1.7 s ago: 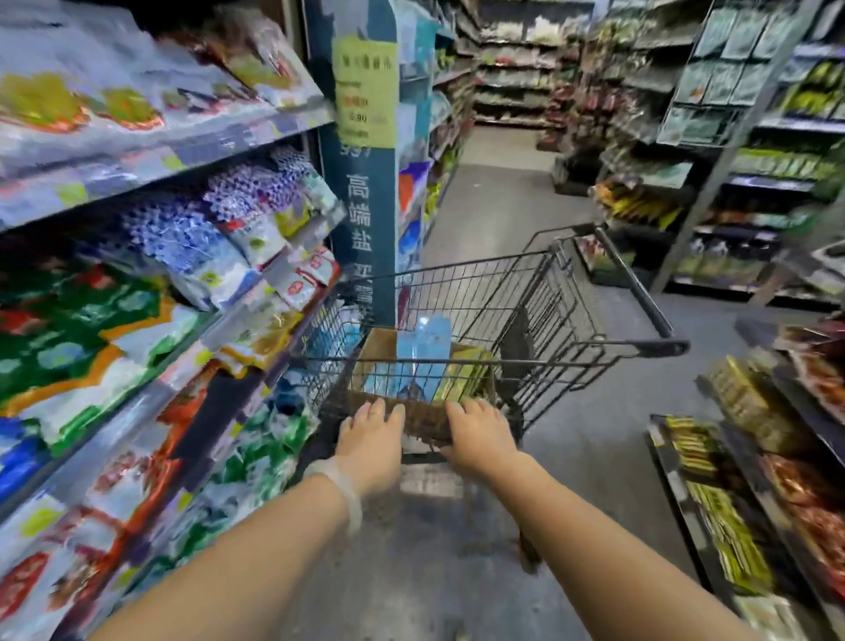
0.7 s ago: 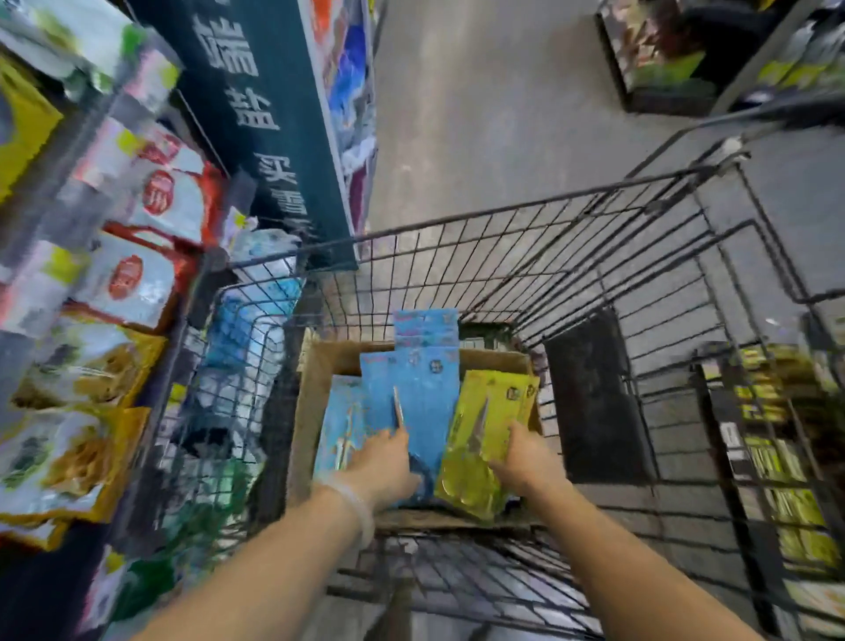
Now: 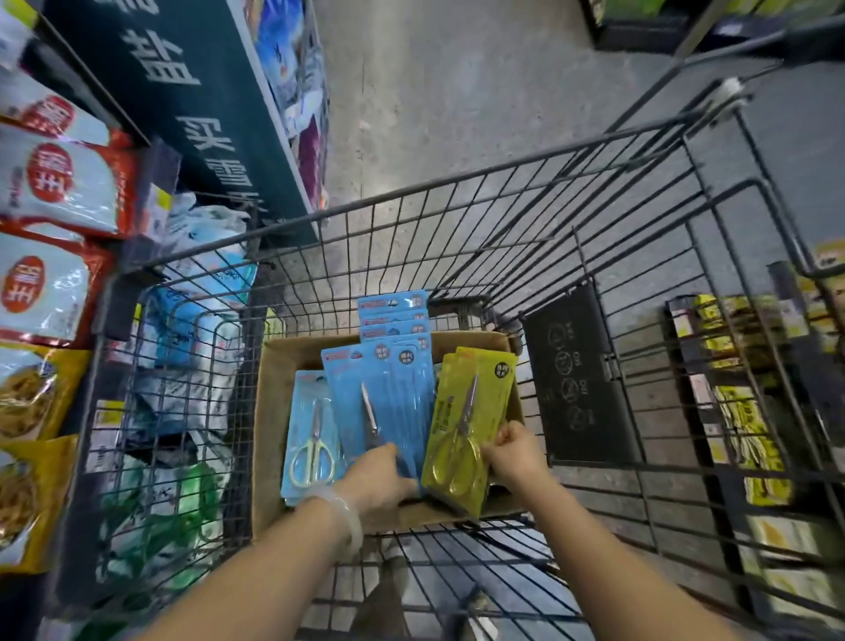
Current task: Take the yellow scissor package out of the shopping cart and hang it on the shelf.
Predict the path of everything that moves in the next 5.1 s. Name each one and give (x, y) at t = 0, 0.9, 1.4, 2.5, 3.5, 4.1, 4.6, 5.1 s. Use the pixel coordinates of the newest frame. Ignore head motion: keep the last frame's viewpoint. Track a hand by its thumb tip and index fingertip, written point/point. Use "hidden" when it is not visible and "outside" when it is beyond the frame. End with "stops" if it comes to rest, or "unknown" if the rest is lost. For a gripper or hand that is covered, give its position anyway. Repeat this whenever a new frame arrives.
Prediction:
yellow scissor package: (469, 428) (373, 412) (336, 395) hidden hidden hidden hidden hidden
left hand: (421, 478)/(402, 457) (374, 443)/(354, 425) (367, 447)/(300, 408) unknown
right hand: (479, 444)/(488, 441) (475, 437)/(485, 436) (502, 368)/(487, 357) unknown

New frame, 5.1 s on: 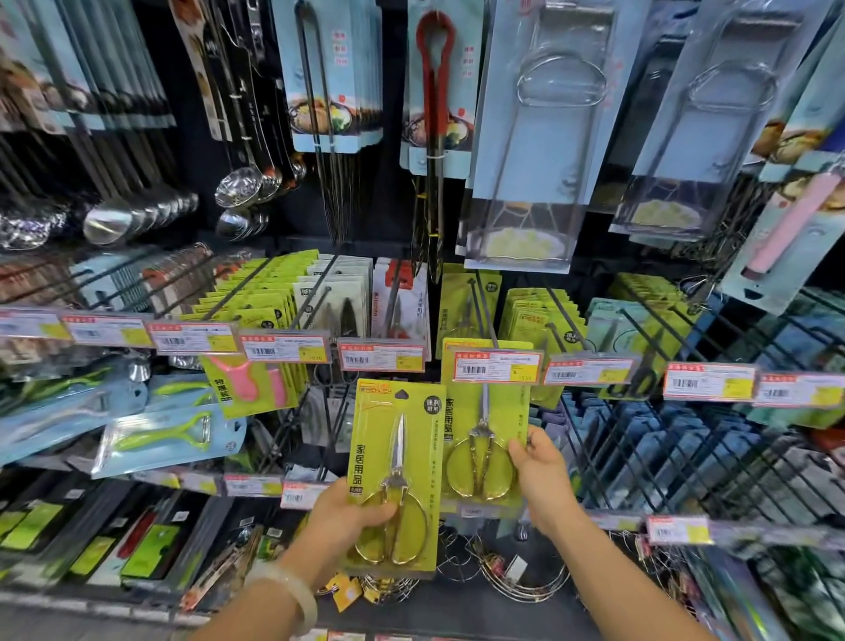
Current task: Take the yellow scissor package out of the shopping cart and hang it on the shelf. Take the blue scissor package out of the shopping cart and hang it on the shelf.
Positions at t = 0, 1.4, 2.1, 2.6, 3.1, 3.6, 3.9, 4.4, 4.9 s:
yellow scissor package: (395, 474) (424, 481) (485, 419) (481, 416) (477, 410) (468, 384) (468, 384) hidden hidden
yellow scissor package: (483, 426) (488, 331) (488, 331) (488, 331) (488, 331) (488, 331) (488, 331) hidden hidden
left hand: (403, 502)/(365, 469) (433, 506)/(411, 477) (456, 420)/(451, 438) (453, 424)/(443, 442) (451, 404)/(438, 421) (523, 505)/(505, 466) (696, 571)/(682, 508) outside outside
right hand: (510, 441)/(501, 438) (481, 431)/(476, 442) (505, 426)/(503, 428) (501, 431)/(500, 438) (497, 407)/(501, 422) (544, 503)/(545, 495) (714, 586)/(721, 543) outside outside

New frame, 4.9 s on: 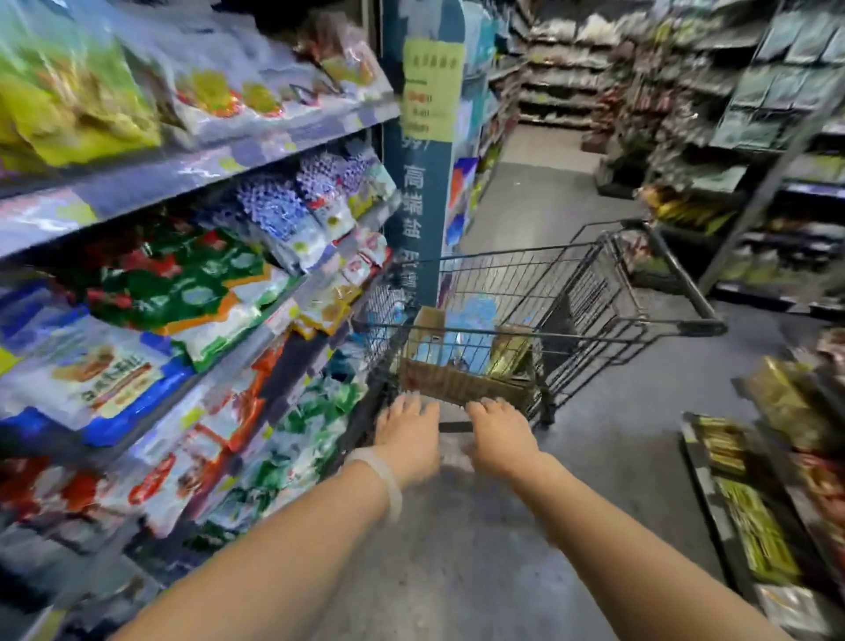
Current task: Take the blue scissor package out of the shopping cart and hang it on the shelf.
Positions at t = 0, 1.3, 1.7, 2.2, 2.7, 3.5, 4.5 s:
yellow scissor package: (508, 350) (509, 345) (509, 342) (490, 322) (466, 309) (391, 298) hidden
yellow scissor package: hidden hidden hidden (517, 343) (512, 338) (433, 270) hidden
left hand: (439, 444)/(431, 392) (487, 336)/(477, 334) (491, 333)/(481, 336) (488, 314)/(476, 328) (461, 311)/(462, 310) (391, 299)/(357, 294) unknown
right hand: (466, 444)/(470, 408) (501, 340)/(514, 349) (518, 344)/(518, 346) (525, 334)/(530, 341) (519, 342)/(518, 344) (447, 269)/(444, 271) unknown

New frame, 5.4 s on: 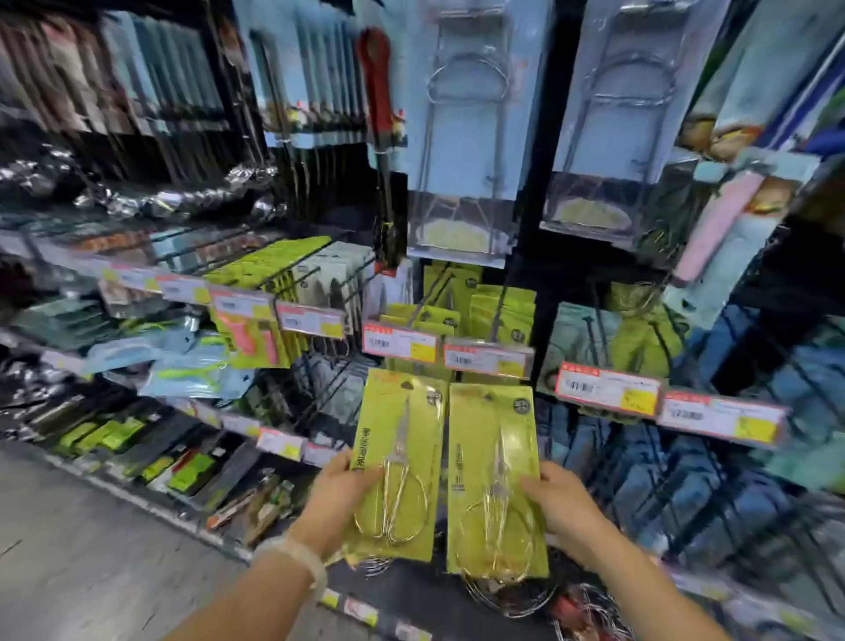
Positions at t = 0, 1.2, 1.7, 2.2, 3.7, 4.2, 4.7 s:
yellow scissor package: (399, 464) (384, 389) (389, 386) (396, 393) (403, 365) stops
yellow scissor package: (496, 480) (464, 472) (468, 474) (480, 472) (356, 437) (355, 441) (358, 433)
left hand: (388, 473)/(385, 463) (381, 402)/(373, 387) (385, 398)/(388, 386) (391, 410)/(393, 396) (348, 446)/(357, 449) (350, 449)/(363, 456) (358, 446)/(364, 443)
right hand: (515, 483)/(503, 485) (486, 481)/(479, 478) (489, 484)/(484, 483) (502, 483)/(497, 480) (378, 531)/(388, 475) (373, 513)/(390, 474) (388, 486)/(389, 488)

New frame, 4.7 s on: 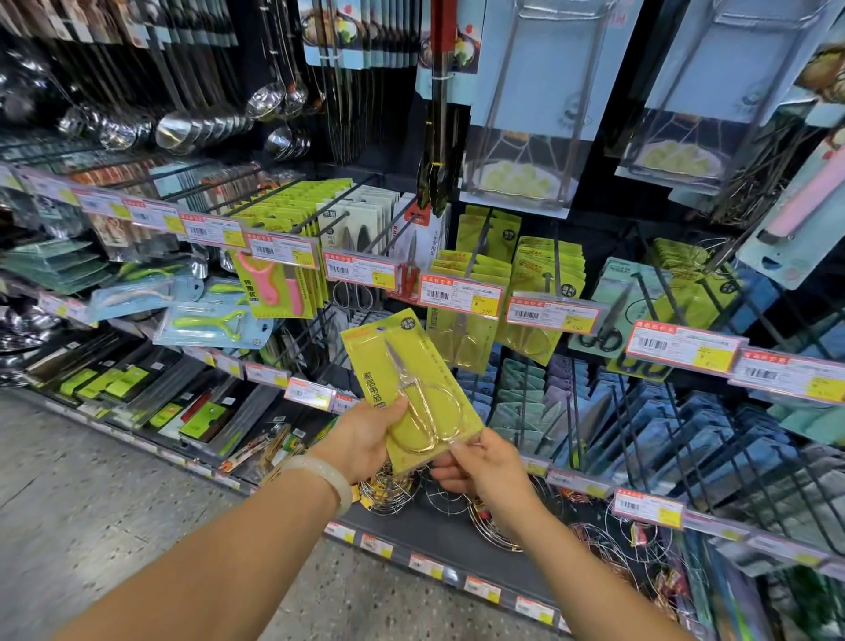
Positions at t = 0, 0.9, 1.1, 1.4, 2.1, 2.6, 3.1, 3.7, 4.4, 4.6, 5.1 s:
yellow scissor package: (411, 390) (403, 371) (403, 370) (405, 367) (403, 364) (413, 364) (443, 392) (451, 365) (458, 335) (461, 322) (455, 324)
left hand: (410, 402)/(414, 399) (414, 395)/(405, 382) (414, 392)/(401, 381) (412, 392)/(406, 378) (411, 384)/(403, 378) (418, 381)/(422, 377) (441, 419)/(437, 412) (428, 350)/(431, 358) (435, 322)/(437, 330) (439, 327)/(438, 330) (567, 477)/(571, 436)
right hand: (448, 442)/(448, 444) (449, 413)/(457, 424) (447, 415)/(450, 421) (447, 420)/(453, 413) (447, 411)/(451, 417) (455, 402)/(460, 406) (464, 403)/(463, 398) (473, 381)/(473, 385) (481, 342)/(494, 350) (484, 338)/(500, 350) (583, 493)/(609, 473)

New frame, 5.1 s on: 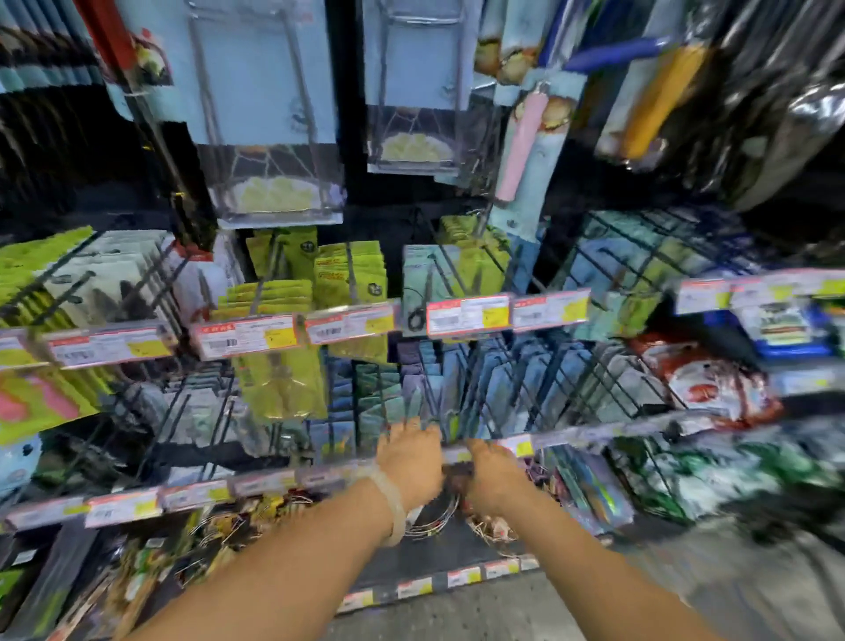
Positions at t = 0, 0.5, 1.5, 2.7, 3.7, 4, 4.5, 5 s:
left hand: (433, 466)/(428, 425) outside outside outside outside outside outside outside
right hand: (452, 473)/(469, 442) outside outside outside outside outside outside outside

